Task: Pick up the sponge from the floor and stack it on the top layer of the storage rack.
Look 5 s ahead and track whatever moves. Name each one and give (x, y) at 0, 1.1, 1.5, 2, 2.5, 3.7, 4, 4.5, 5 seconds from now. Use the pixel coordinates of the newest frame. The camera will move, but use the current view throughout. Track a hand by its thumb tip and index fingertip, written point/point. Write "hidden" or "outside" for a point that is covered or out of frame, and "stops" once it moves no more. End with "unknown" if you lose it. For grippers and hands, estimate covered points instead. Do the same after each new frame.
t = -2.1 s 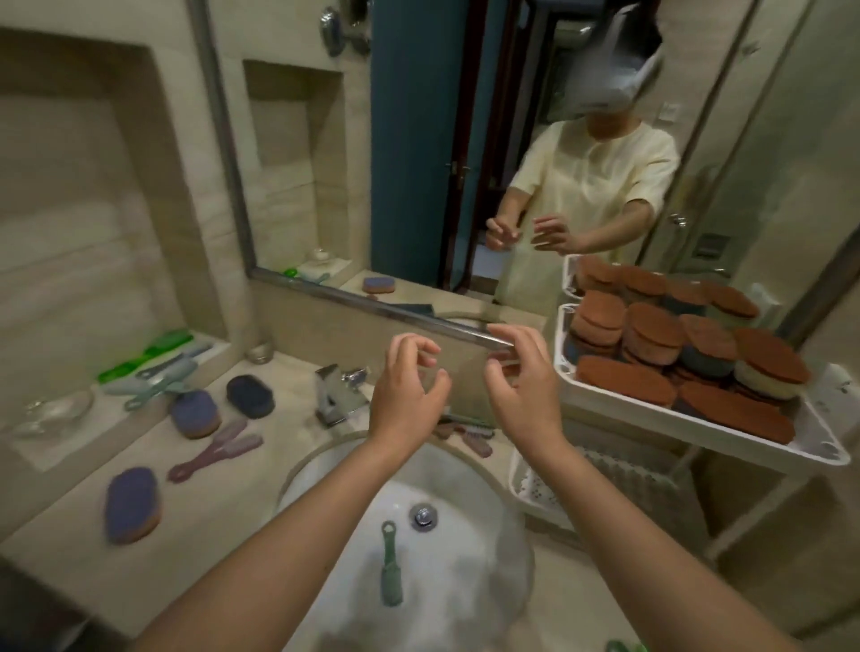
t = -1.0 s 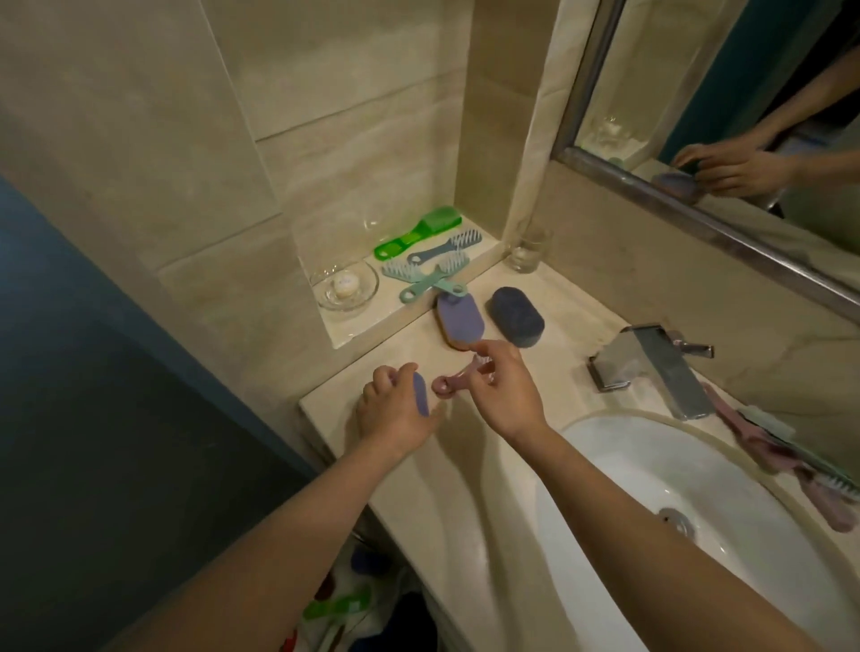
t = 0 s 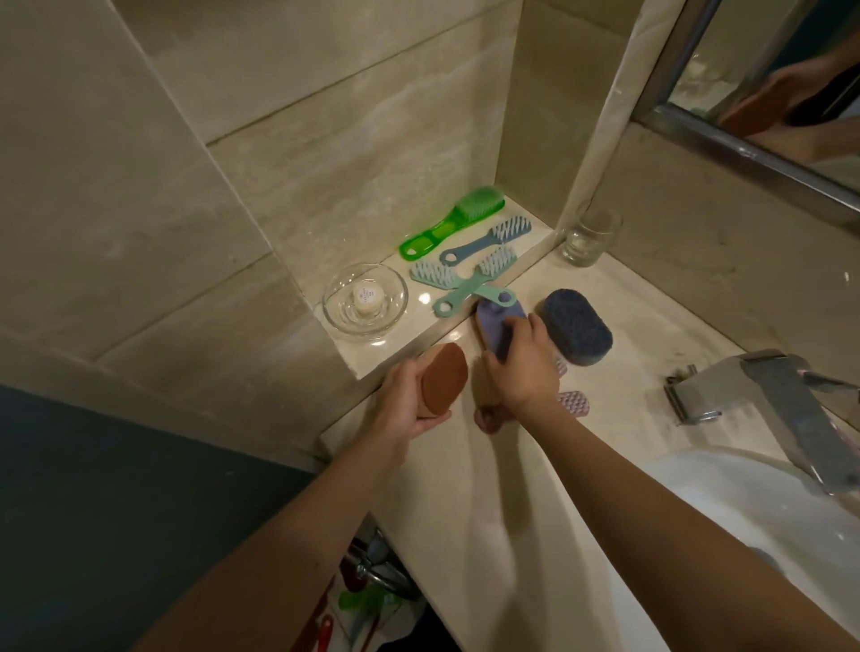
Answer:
peach sponge with purple and brown faces: (441, 379) outside outside hidden hidden hidden hidden hidden hidden
peach sponge with purple and brown faces: (499, 324) outside outside hidden hidden hidden hidden hidden hidden
left hand: (423, 361)/(428, 365) outside outside unknown
right hand: (486, 348)/(505, 323) outside unknown

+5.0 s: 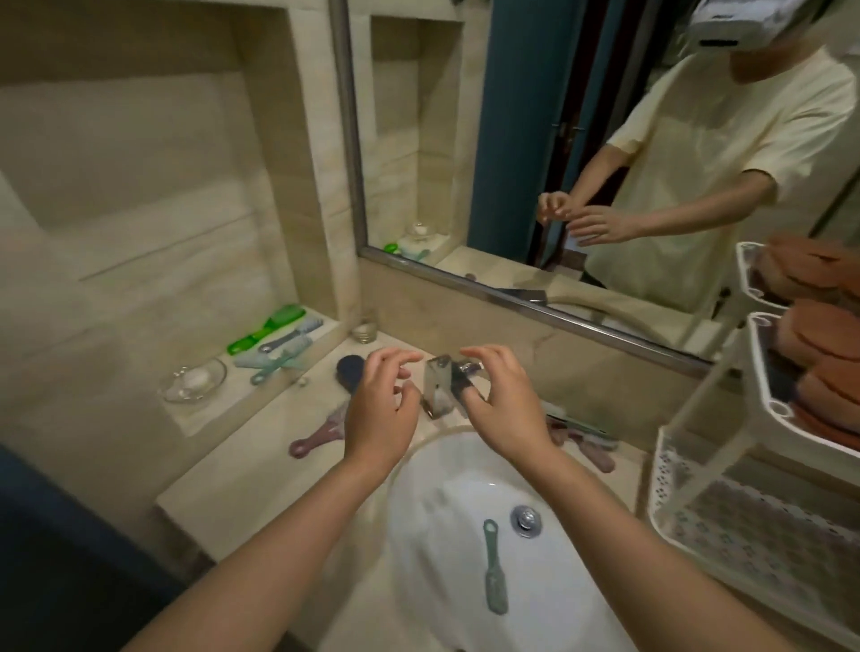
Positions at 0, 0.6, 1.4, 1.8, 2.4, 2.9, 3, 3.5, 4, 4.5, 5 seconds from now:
dark blue-grey sponge with brown face: (351, 372) (351, 372) (362, 368) (377, 379) (497, 467) (462, 627) (413, 649) outside outside outside outside
left hand: (406, 381)/(422, 357) (328, 383)/(337, 361) (317, 392)/(324, 374) (366, 373)/(350, 365) (500, 452)/(491, 441) (465, 607)/(449, 576) (417, 628)/(390, 596) outside outside outside outside
right hand: (467, 388)/(461, 352) (363, 375)/(374, 342) (355, 379)/(366, 358) (393, 379)/(376, 385) (524, 461)/(507, 467) (486, 624)/(470, 650) outside outside outside outside outside/(322, 649)

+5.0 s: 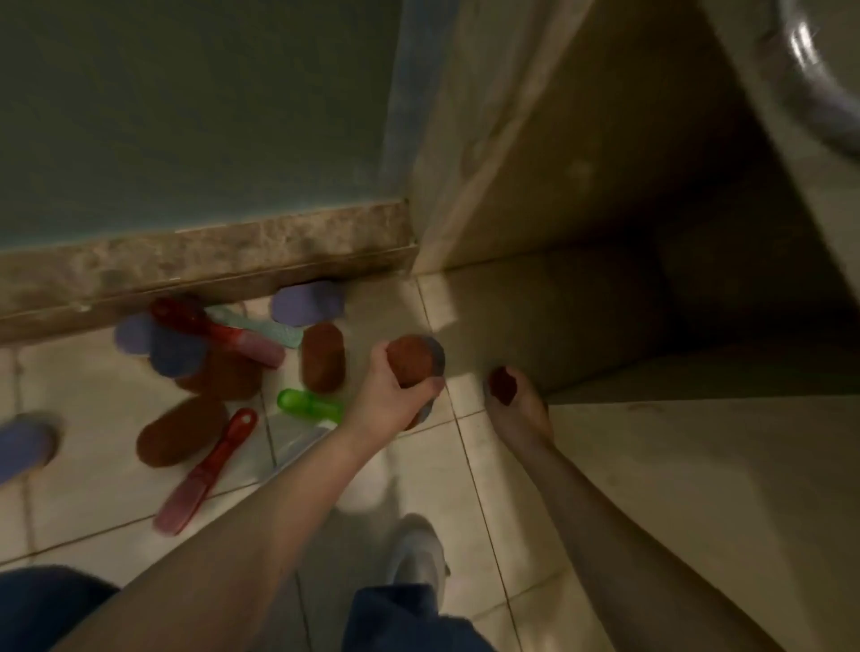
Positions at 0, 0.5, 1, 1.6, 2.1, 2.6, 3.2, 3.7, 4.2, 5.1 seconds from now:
dark blue-grey sponge with brown face: (415, 371) (432, 366) (422, 366) (352, 336) hidden hidden hidden hidden hidden hidden
dark blue-grey sponge with brown face: (503, 386) (495, 385) (487, 387) (431, 333) hidden hidden hidden hidden hidden hidden
left hand: (441, 380)/(402, 347) (454, 374)/(423, 346) (443, 370)/(414, 345) (388, 330)/(341, 319) unknown
right hand: (485, 396)/(504, 365) (482, 399)/(512, 361) (463, 399)/(494, 361) (418, 344)/(456, 276) unknown

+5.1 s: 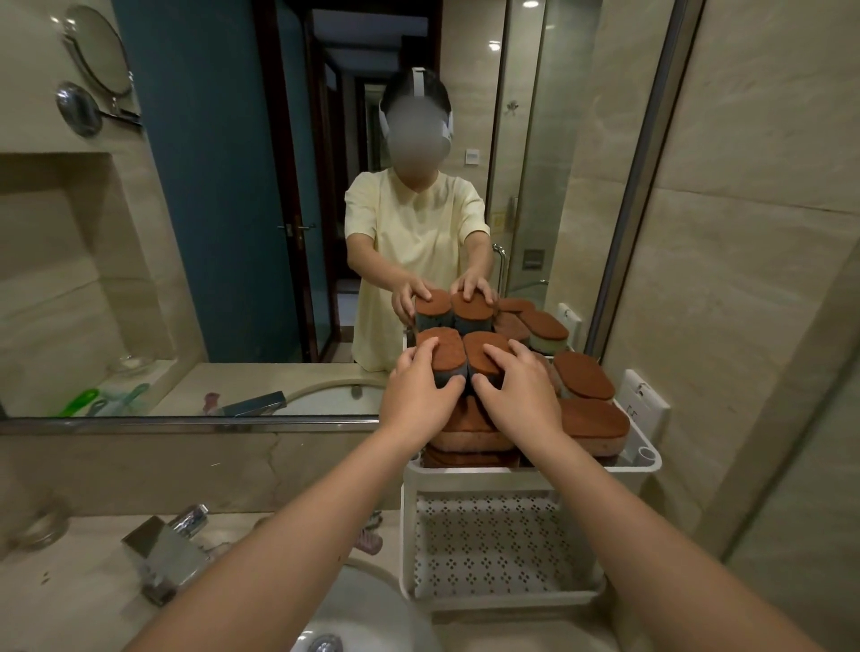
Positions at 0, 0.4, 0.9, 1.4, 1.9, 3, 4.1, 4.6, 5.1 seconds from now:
left hand: (459, 369)/(432, 330) (461, 372)/(434, 333) (426, 364)/(396, 338) (194, 526)/(167, 496) outside unknown
right hand: (475, 370)/(487, 340) (476, 373)/(489, 341) (466, 365)/(472, 321) (258, 512)/(245, 452) outside unknown

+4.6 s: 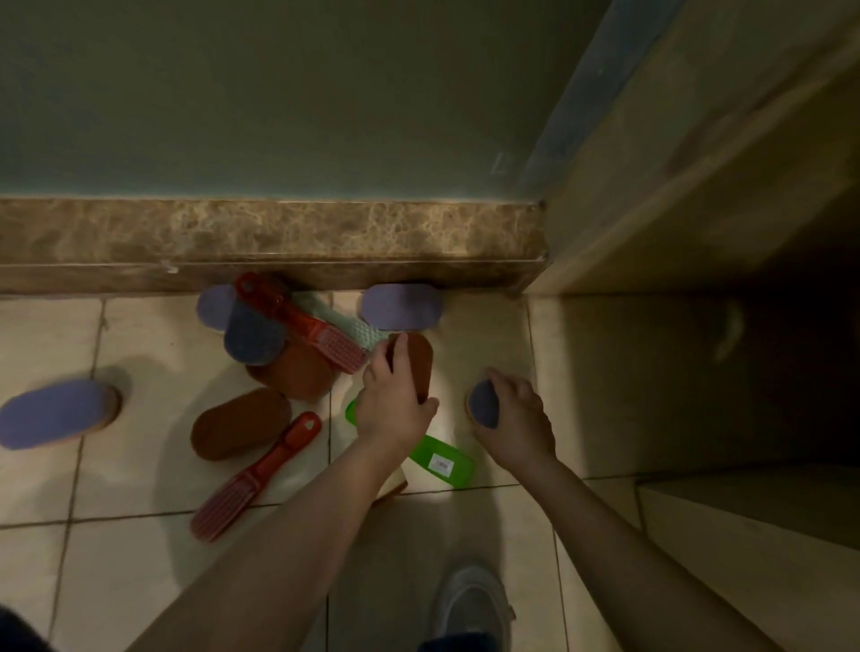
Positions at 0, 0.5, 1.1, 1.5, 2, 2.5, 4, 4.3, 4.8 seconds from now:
pale yellow sponge with brown face: (413, 366) (419, 372) (241, 310) hidden hidden hidden hidden hidden hidden
peach sponge with purple and brown faces: (485, 403) (476, 403) (418, 329) (276, 168) hidden hidden hidden hidden hidden
left hand: (436, 397)/(400, 333) (430, 394)/(394, 335) (345, 307)/(307, 266) outside unknown
right hand: (473, 421)/(490, 367) (477, 365)/(462, 373) (400, 303)/(420, 299) (301, 74)/(289, 57) unknown

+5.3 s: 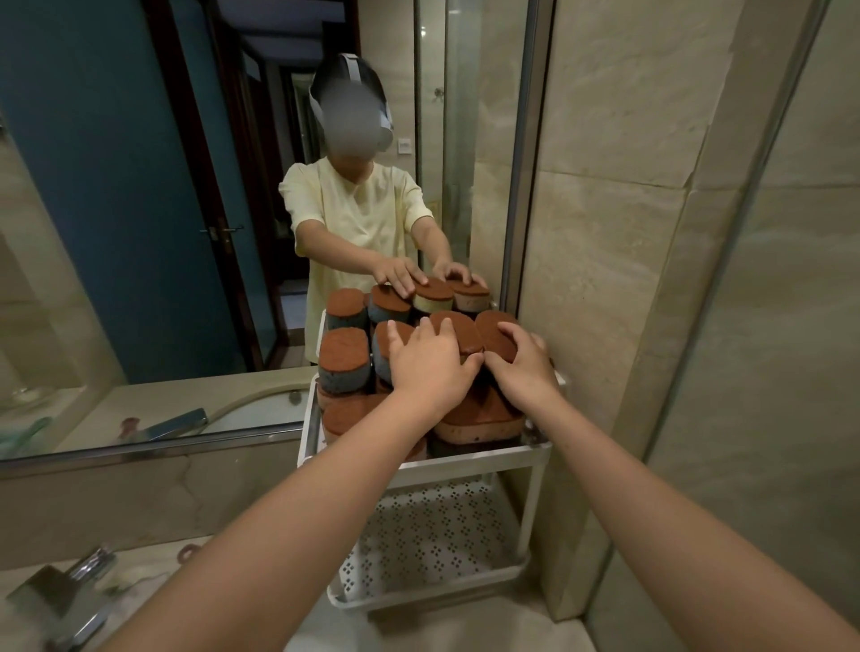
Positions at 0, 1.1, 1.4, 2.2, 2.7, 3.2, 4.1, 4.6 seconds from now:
pale yellow sponge with brown face: (456, 336) (449, 348) (439, 355) hidden hidden hidden hidden hidden
peach sponge with purple and brown faces: (499, 336) (489, 341) (505, 353) hidden hidden hidden hidden hidden
left hand: (479, 348)/(442, 318) (465, 366)/(444, 324) (393, 369)/(387, 334) outside unknown
right hand: (486, 347)/(501, 319) (478, 354)/(483, 324) (442, 356)/(428, 327) outside unknown

